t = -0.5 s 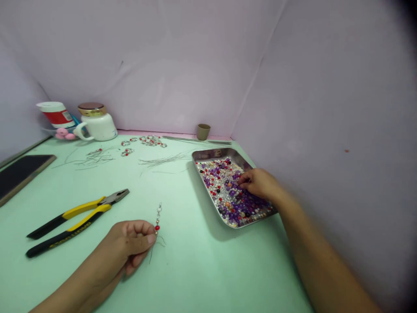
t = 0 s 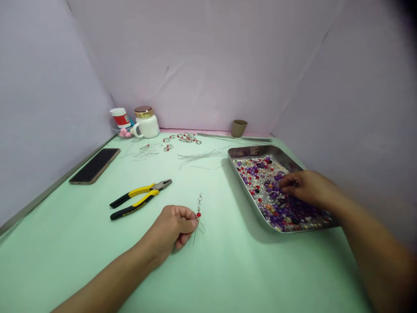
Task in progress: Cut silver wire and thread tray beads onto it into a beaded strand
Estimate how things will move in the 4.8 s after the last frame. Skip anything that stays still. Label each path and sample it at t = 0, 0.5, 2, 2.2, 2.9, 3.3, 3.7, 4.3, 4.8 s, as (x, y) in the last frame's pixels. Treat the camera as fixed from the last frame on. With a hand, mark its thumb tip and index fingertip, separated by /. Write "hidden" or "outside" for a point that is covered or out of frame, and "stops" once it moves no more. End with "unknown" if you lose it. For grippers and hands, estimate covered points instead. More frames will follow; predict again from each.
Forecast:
beaded silver wire strand: (199, 213) (197, 213) (197, 211) (195, 211) (196, 212) (197, 212) (193, 211) (183, 205) (190, 211)
left hand: (198, 224)/(193, 228) (197, 224)/(191, 227) (199, 219)/(193, 227) (197, 218)/(192, 227) (197, 222)/(192, 226) (194, 224)/(190, 227) (192, 225)/(187, 229) (188, 214)/(183, 218) (194, 221)/(190, 225)
right hand: (285, 189)/(279, 189) (285, 187)/(279, 186) (289, 179)/(282, 178) (287, 188)/(279, 187) (279, 200)/(274, 201) (278, 195)/(276, 198) (221, 229)/(219, 221) (196, 248)/(196, 238) (197, 254)/(197, 242)

